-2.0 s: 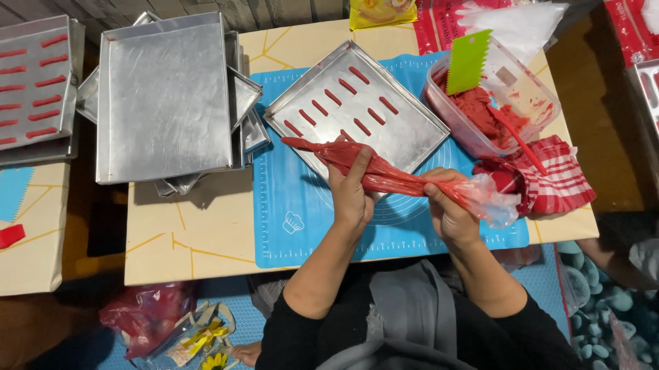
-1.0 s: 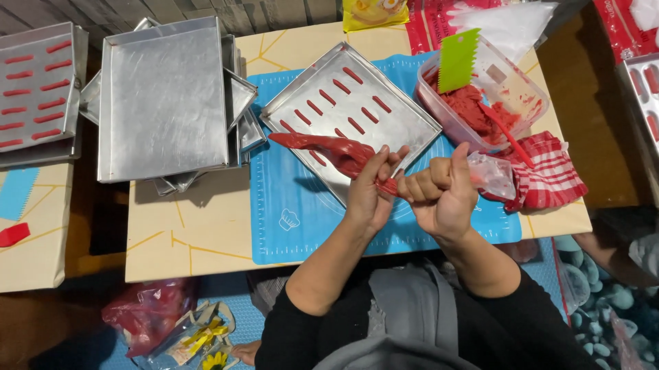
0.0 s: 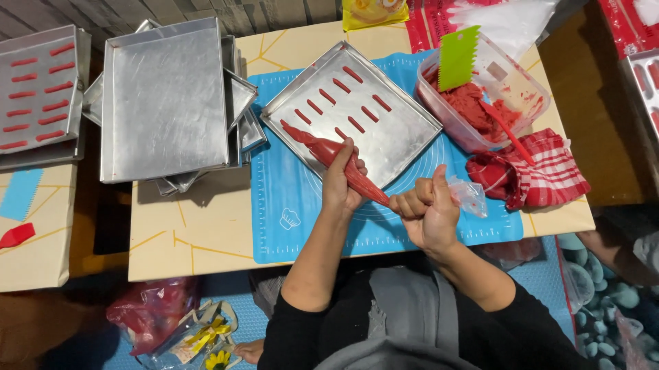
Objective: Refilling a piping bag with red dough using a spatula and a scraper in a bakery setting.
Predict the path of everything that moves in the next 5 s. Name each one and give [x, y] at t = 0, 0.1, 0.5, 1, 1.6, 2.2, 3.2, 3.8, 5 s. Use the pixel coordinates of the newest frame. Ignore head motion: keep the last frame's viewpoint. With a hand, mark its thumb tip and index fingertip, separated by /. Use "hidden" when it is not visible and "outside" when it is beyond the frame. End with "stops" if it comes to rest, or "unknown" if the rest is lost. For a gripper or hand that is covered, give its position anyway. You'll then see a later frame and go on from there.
piping bag of red dough: [371, 189] [370, 191] [374, 193] [376, 197] [402, 193] [437, 195] [399, 193] [404, 196] [423, 206]
left hand: [350, 141]/[345, 145] [348, 141]/[345, 150] [349, 143]/[346, 153] [341, 143]/[340, 152] [334, 148]/[348, 151] [409, 187]/[444, 178] [393, 165]/[411, 165] [360, 153]/[363, 147] [373, 172]/[380, 185]
right hand: [452, 166]/[437, 204] [450, 169]/[437, 206] [459, 176]/[447, 213] [466, 177]/[453, 215] [441, 202]/[439, 185] [499, 193]/[458, 216] [470, 171]/[451, 209] [493, 166]/[469, 205] [440, 185]/[419, 220]

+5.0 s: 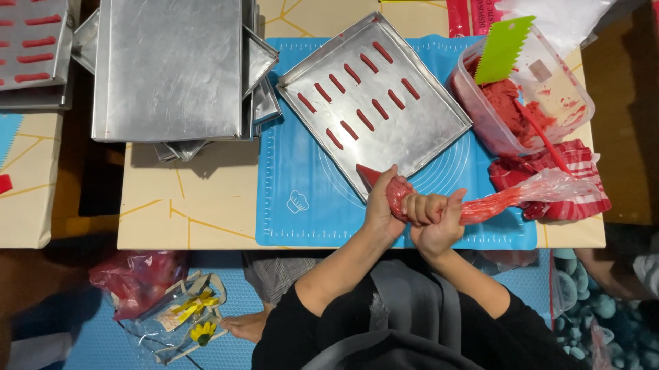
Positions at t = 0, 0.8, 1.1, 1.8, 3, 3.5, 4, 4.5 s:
piping bag of red dough: [445, 210] [443, 200] [442, 201] [442, 201] [443, 203] [447, 208] [453, 215] [456, 222]
left hand: [393, 165]/[399, 180] [388, 161]/[390, 176] [387, 163]/[389, 177] [386, 161]/[388, 180] [384, 164]/[388, 183] [384, 167]/[389, 187] [387, 173]/[393, 192] [389, 177]/[394, 198]
right hand: [470, 191]/[440, 225] [466, 178]/[438, 214] [467, 179]/[437, 215] [468, 181]/[438, 215] [470, 184]/[439, 219] [473, 189]/[441, 224] [476, 197]/[445, 232] [479, 205]/[448, 238]

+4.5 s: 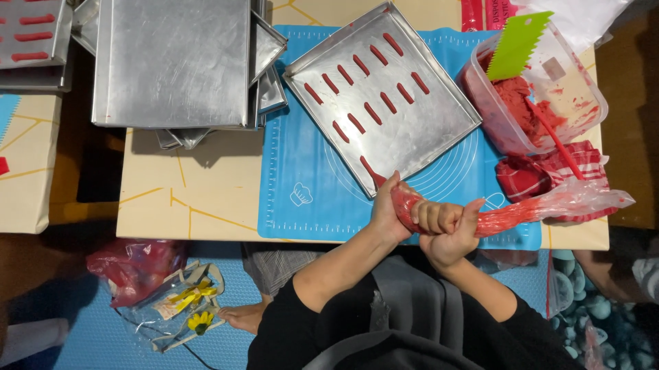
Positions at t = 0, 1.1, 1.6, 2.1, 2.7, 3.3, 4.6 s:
piping bag of red dough: [461, 219] [463, 149] [486, 179] [470, 188] [468, 187] [469, 191] [476, 202]
left hand: [394, 171]/[399, 192] [401, 185]/[413, 173] [409, 168]/[423, 165] [404, 149]/[405, 158] [394, 147]/[400, 159] [396, 150]/[400, 159] [400, 155]/[412, 170]
right hand: [489, 203]/[454, 235] [479, 125]/[449, 163] [519, 155]/[480, 190] [508, 175]/[467, 204] [504, 173]/[464, 203] [505, 175]/[466, 207] [514, 187]/[472, 218]

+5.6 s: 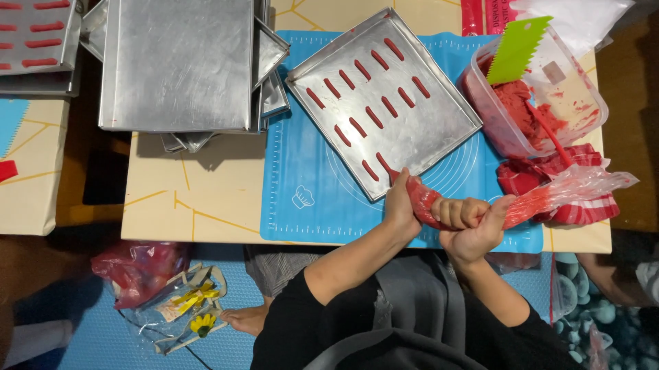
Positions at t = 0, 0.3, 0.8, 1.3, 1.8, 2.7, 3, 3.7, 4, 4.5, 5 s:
piping bag of red dough: [482, 213] [482, 211] [482, 153] [486, 141] [484, 147] [503, 189] [506, 201] [498, 200] [492, 198] stops
left hand: [404, 165]/[418, 182] [402, 167]/[415, 182] [402, 170]/[421, 169] [410, 173]/[429, 174] [401, 167]/[421, 168] [429, 174]/[440, 175] [450, 166]/[441, 166] [418, 145]/[431, 152] [411, 147]/[423, 156] stops
right hand: [519, 200]/[478, 228] [518, 194]/[478, 226] [500, 131]/[469, 165] [519, 116]/[479, 142] [517, 120]/[488, 133] [528, 159]/[512, 191] [545, 185]/[504, 215] [538, 190]/[494, 216] [533, 185]/[491, 214] [530, 182]/[491, 212] [530, 180]/[490, 211]

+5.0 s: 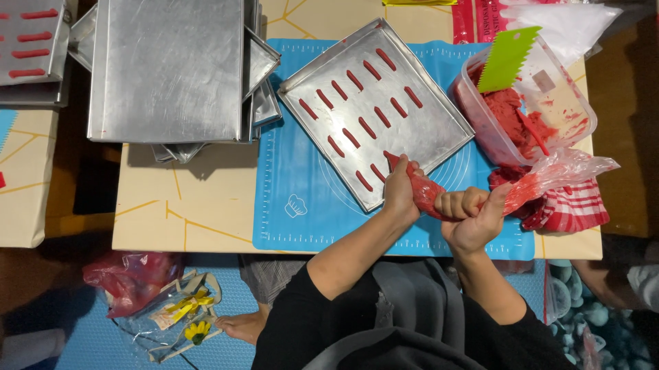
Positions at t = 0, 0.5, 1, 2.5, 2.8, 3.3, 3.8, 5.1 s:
piping bag of red dough: [481, 202] [483, 207] [488, 210] [498, 187] [493, 169] [484, 167] [501, 209] [496, 213]
left hand: [401, 154]/[414, 167] [403, 157]/[414, 171] [407, 162]/[417, 177] [409, 169]/[420, 179] [406, 182]/[428, 177] [396, 183]/[411, 184] [441, 188]/[438, 182] [426, 149]/[431, 165]
right hand: [516, 189]/[479, 219] [518, 192]/[481, 223] [525, 199]/[486, 228] [530, 164]/[497, 202] [527, 140]/[499, 176] [516, 146]/[477, 168] [537, 195]/[500, 225] [538, 200]/[499, 229]

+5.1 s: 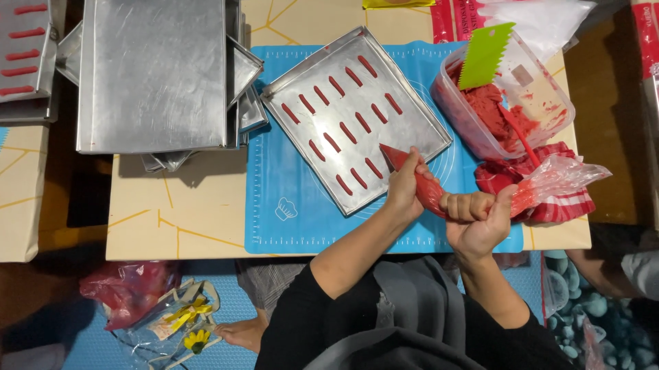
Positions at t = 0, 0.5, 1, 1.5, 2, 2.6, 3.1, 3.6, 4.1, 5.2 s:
piping bag of red dough: [484, 207] [483, 207] [484, 210] [484, 210] [486, 211] [490, 214] [496, 217] [500, 219] [501, 197] [506, 191]
left hand: [414, 146]/[420, 162] [408, 146]/[417, 164] [409, 146]/[416, 162] [408, 146]/[416, 165] [405, 149]/[415, 167] [408, 152]/[417, 172] [412, 157]/[419, 178] [414, 163]/[421, 183] [416, 162]/[422, 177] [455, 172]/[452, 163]
right hand: [523, 192]/[487, 222] [522, 192]/[486, 223] [523, 193]/[487, 226] [520, 194]/[485, 227] [523, 194]/[488, 227] [528, 199]/[491, 231] [534, 204]/[497, 234] [540, 204]/[501, 236] [540, 175]/[501, 214] [543, 174]/[507, 211]

